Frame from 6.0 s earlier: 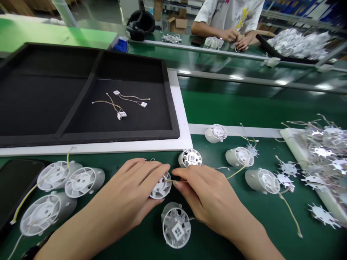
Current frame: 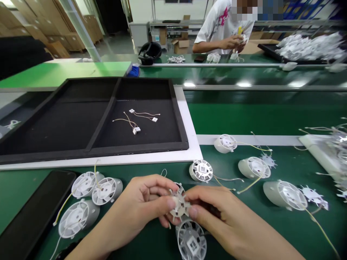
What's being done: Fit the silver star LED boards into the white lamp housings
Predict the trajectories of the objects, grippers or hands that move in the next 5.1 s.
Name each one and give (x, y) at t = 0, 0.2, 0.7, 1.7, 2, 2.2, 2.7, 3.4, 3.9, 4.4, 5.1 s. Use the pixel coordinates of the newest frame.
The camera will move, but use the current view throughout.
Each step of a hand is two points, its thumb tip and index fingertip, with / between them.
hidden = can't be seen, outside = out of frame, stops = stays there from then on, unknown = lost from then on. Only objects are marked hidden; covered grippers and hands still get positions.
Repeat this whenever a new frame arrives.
white round lamp housing: (176, 192) (176, 192) (176, 192) (174, 198) (174, 198) (174, 198) (175, 198) (177, 197) (177, 196) (176, 201) (167, 189)
silver star LED board: (179, 205) (180, 211) (176, 195) (175, 198) (174, 198) (174, 197) (175, 198) (177, 198) (176, 197) (176, 200) (166, 188)
left hand: (180, 200)/(179, 193) (184, 205)/(183, 197) (178, 197)/(180, 181) (167, 204)/(175, 193) (167, 204)/(175, 191) (168, 204)/(175, 187) (172, 209)/(178, 187) (179, 204)/(182, 185) (179, 202)/(183, 186) (175, 201)/(184, 187) (170, 202)/(177, 182)
right hand: (183, 202)/(178, 218) (184, 206)/(189, 230) (184, 192)/(185, 212) (185, 192)/(187, 204) (185, 192)/(188, 206) (184, 192)/(188, 207) (193, 194)/(189, 206) (196, 198)/(189, 204) (194, 199)/(192, 207) (198, 193)/(190, 194) (281, 169)/(254, 158)

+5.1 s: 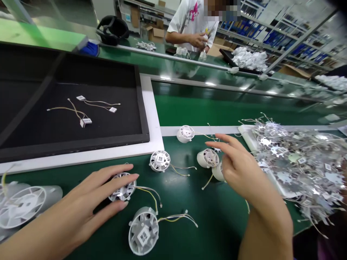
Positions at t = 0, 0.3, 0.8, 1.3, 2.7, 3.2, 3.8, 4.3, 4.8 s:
white round lamp housing: (123, 187) (125, 184) (110, 183) (92, 182) (92, 182) (92, 182) (92, 182) (92, 182) hidden
silver star LED board: (123, 186) (125, 182) hidden hidden (90, 184) (90, 184) hidden hidden hidden
white round lamp housing: (208, 158) (209, 158) (168, 192) (160, 194) (166, 200) (162, 199) stops
silver star LED board: (216, 147) (216, 147) (216, 147) (216, 147) (216, 147) (217, 146) (222, 137) (169, 174) (166, 168)
white lamp housing with LED board: (144, 231) (144, 231) (127, 229) (112, 227) stops
left hand: (123, 200)/(135, 178) (147, 246)/(160, 216) unknown
right hand: (221, 153)/(206, 146) (206, 157)/(208, 148) (172, 201)/(155, 191) (181, 197)/(173, 184) (175, 189)/(182, 199) (220, 145)/(217, 148) (230, 125)/(241, 111) (175, 160)/(182, 151) unknown

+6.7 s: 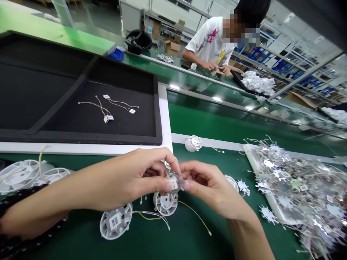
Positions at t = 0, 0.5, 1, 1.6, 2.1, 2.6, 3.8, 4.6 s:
silver star LED board: (176, 182) (175, 183) (174, 181) (173, 176) (173, 178) (176, 183) (169, 201) (172, 201)
left hand: (178, 182)/(178, 178) (180, 183)/(185, 183) (181, 178)/(187, 177) (182, 176)/(179, 172) (179, 177)/(176, 173) (174, 199)/(179, 179) (161, 214)/(168, 194) (166, 214)/(173, 190)
right hand: (176, 183)/(174, 179) (173, 191)/(176, 200) (175, 187)/(181, 203) (175, 182)/(169, 190) (172, 188)/(170, 189) (177, 187)/(183, 199) (173, 201)/(190, 210) (183, 199)/(179, 203)

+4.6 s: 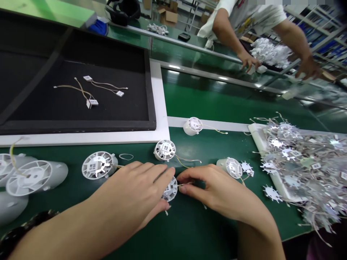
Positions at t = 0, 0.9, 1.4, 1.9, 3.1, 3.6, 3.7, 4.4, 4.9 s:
white round lamp housing: (169, 188) (169, 187) (170, 188) (165, 197) stops
silver star LED board: (169, 188) (169, 186) (170, 188) (166, 199) stops
white round lamp housing: (193, 126) (193, 126) (193, 126) (193, 126) (185, 147) (183, 151) (181, 147) (189, 152) (195, 148)
silver star LED board: (247, 168) (247, 168) (247, 168) (247, 168) (247, 168) (247, 168) (247, 168) (266, 166) (208, 132)
left hand: (164, 200)/(169, 177) (166, 182)/(167, 179) (171, 194)/(176, 187) (182, 189)/(183, 183) (181, 155)/(183, 147) (180, 152)/(187, 151) (180, 151)/(189, 151) (197, 159)/(203, 148) (230, 154)/(216, 117)
right hand: (180, 185)/(177, 189) (179, 188)/(177, 195) (216, 145)/(209, 144) (204, 130)/(197, 132) (199, 146)/(202, 157) (196, 148)/(193, 158) (197, 148)/(193, 156) (269, 162)/(257, 161) (230, 118)/(222, 129)

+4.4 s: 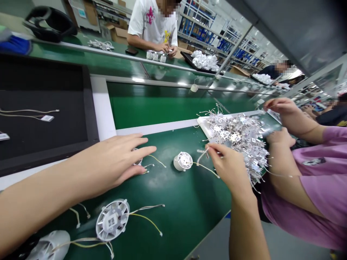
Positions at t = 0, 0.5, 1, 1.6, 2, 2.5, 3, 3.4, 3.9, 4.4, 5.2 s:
white round lamp housing: (138, 162) (124, 160) stops
silver star LED board: (208, 151) (138, 140) (134, 143) (132, 141) (131, 146) (133, 144) (123, 142) (126, 147) (125, 145) (124, 150) (130, 145)
left hand: (143, 166)/(152, 153) (151, 155)/(145, 124) (138, 138)/(140, 132) (132, 145)/(129, 128) (131, 149)/(129, 133) (132, 132)/(138, 131) (127, 131)/(131, 130) (130, 140)/(139, 134) (134, 141)/(137, 132) (131, 153)/(137, 136) (138, 144)/(134, 138)
right hand: (206, 147)/(201, 149) (139, 126)/(143, 135) (158, 133)/(149, 114) (141, 144)/(132, 148) (129, 148)/(140, 162) (139, 140)/(136, 149) (139, 144)/(133, 143) (141, 141)/(136, 145) (138, 147)/(128, 144) (121, 160)/(131, 158) (124, 148)/(136, 155)

